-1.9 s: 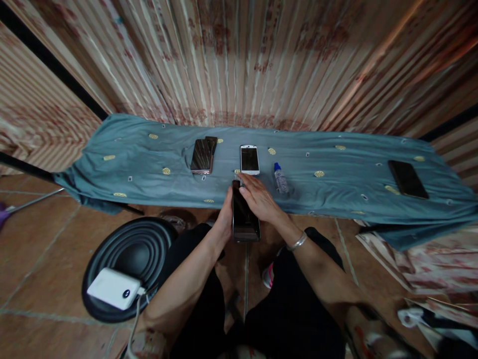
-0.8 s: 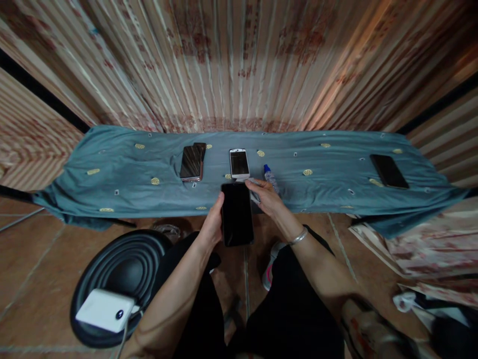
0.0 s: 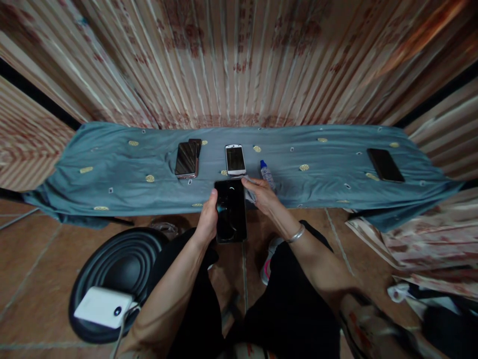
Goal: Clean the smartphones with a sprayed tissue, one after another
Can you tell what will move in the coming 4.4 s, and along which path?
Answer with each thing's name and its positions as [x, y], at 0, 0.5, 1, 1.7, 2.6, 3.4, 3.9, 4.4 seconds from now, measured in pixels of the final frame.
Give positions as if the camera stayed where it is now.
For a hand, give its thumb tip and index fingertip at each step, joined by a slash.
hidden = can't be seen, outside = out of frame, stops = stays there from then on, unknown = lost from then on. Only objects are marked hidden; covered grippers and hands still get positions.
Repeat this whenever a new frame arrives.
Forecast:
dark teal smartphone: [231, 210] [233, 209] [216, 196] [214, 194] [218, 195] [220, 194] [237, 180] [255, 167]
crumpled white tissue: [249, 196] [251, 197] [244, 200] [237, 221] [246, 198] [249, 208] [265, 200] [279, 192]
left hand: [216, 187]/[227, 188] [218, 187]/[230, 187] [197, 182]/[213, 179] [197, 182]/[216, 181] [193, 181]/[221, 176] [199, 181]/[221, 178] [196, 186]/[218, 186] unknown
right hand: [238, 179]/[236, 181] [241, 177]/[237, 183] [233, 189]/[232, 195] [232, 211]/[233, 220] [237, 203]/[236, 202] [238, 205]/[237, 202] unknown

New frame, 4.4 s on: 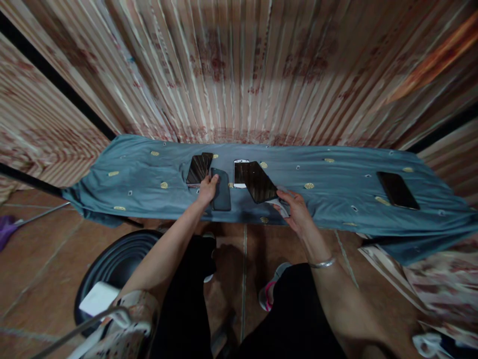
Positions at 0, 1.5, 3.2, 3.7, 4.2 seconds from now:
dark teal smartphone: [259, 182] [237, 203] [235, 215] [229, 203] [220, 198]
crumpled white tissue: [281, 207] [252, 194] [234, 185] [236, 190] [231, 206]
right hand: [274, 191]/[275, 192] [252, 188]/[248, 176] [238, 198]/[233, 180] [238, 199]/[234, 183] [239, 218]/[227, 198]

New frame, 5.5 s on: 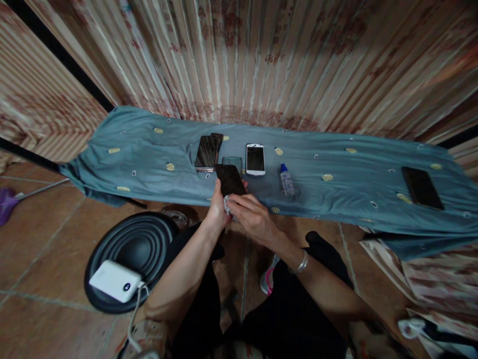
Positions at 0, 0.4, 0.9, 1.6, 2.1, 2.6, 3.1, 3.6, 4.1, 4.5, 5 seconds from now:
dark teal smartphone: [231, 184] [229, 182] [232, 187] [235, 190] [247, 206] [247, 207] [244, 207] [228, 198] [215, 212] [224, 212] [217, 205]
crumpled white tissue: [227, 204] [251, 195] [254, 201] [238, 205] [251, 177] [250, 174] [249, 172] [238, 173] [210, 186] [222, 181] [224, 188]
left hand: [217, 180]/[242, 178] [213, 173]/[229, 168] [220, 175]/[233, 174] [236, 177]/[241, 183] [245, 188]/[253, 184] [246, 189]/[255, 186] [241, 189]/[251, 186] [218, 185]/[238, 185] [206, 194]/[218, 184] [215, 196]/[228, 188] [205, 194]/[226, 189]
right hand: [234, 211]/[222, 205] [253, 189]/[252, 186] [248, 192]/[249, 191] [241, 201]/[235, 186] [255, 190]/[249, 168] [256, 190]/[248, 168] [253, 190]/[245, 167] [244, 188]/[234, 169] [222, 208]/[204, 191] [232, 199]/[216, 179] [233, 204]/[220, 185]

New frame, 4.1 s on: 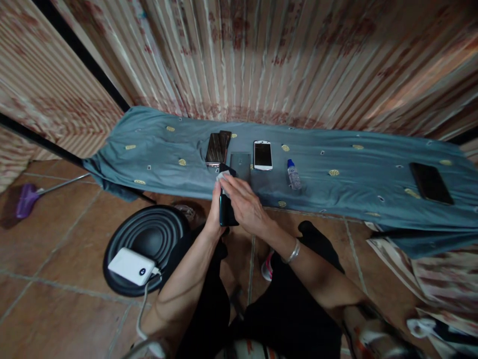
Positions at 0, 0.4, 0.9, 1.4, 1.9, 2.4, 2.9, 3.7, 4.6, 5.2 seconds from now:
dark teal smartphone: [226, 202] [234, 203] [228, 196] [233, 200] [238, 198] [227, 191] [219, 188] [228, 187] [235, 201] [245, 208]
crumpled white tissue: [223, 177] [233, 173] [235, 179] [233, 176] [243, 171] [237, 180] [228, 194] [220, 207] [232, 187] [241, 176]
left hand: [217, 186]/[229, 176] [226, 187]/[238, 180] [216, 185]/[236, 181] [226, 185]/[238, 177] [230, 184]/[247, 187] [215, 179]/[234, 179] [207, 177]/[227, 174] [214, 180]/[234, 186] [226, 187]/[240, 185] [238, 189]/[248, 181]
right hand: [233, 197]/[217, 181] [242, 190]/[228, 170] [243, 195]/[230, 177] [241, 193]/[227, 176] [251, 186]/[239, 168] [245, 193]/[231, 181] [239, 205]/[221, 197] [231, 217]/[215, 208] [239, 196]/[227, 186] [247, 186]/[236, 173]

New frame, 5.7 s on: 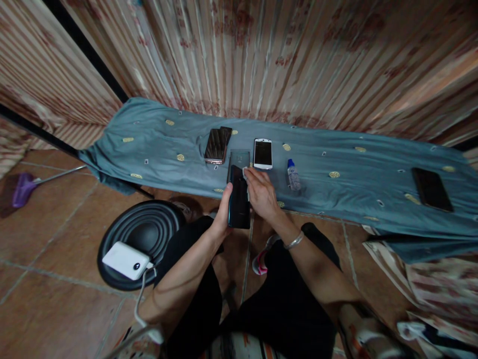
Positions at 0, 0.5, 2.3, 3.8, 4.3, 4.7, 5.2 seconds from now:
dark teal smartphone: [239, 197] [233, 194] [244, 206] [217, 185] [223, 185] [224, 183] [228, 182]
crumpled white tissue: [245, 173] [239, 178] [241, 171] [227, 200] [215, 205] [215, 207] [221, 198]
left hand: [230, 185]/[245, 189] [222, 181]/[239, 179] [241, 187]/[247, 183] [204, 174]/[223, 176] [209, 178]/[228, 183] [207, 180]/[229, 184] [215, 178]/[229, 191]
right hand: [249, 180]/[242, 170] [244, 187]/[234, 176] [247, 182]/[236, 169] [236, 212]/[221, 199] [227, 221]/[210, 209] [232, 219]/[211, 207] [232, 210]/[215, 199]

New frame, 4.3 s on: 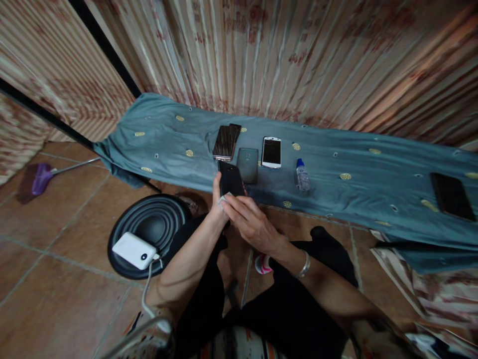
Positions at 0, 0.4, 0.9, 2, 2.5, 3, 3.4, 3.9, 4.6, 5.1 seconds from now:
dark teal smartphone: [232, 182] [232, 179] [237, 179] [246, 196] [240, 189] [230, 184] [226, 182] [232, 182] [242, 197] [248, 195]
crumpled white tissue: [223, 200] [224, 202] [229, 194] [251, 169] [250, 174] [241, 188] [240, 201] [228, 203] [242, 179] [255, 175]
left hand: [217, 174]/[237, 179] [215, 175]/[237, 181] [224, 174]/[237, 188] [240, 181]/[255, 183] [230, 175]/[247, 178] [218, 170]/[233, 174] [213, 169]/[234, 172] [218, 172]/[237, 179] [235, 180]/[249, 178] [248, 181]/[253, 186]
right hand: [234, 217]/[219, 204] [239, 215]/[220, 202] [240, 206]/[224, 195] [257, 179]/[246, 165] [254, 184]/[246, 171] [247, 197]/[234, 184] [246, 209]/[232, 198] [238, 216]/[221, 204] [249, 190]/[237, 175] [254, 178]/[250, 166]

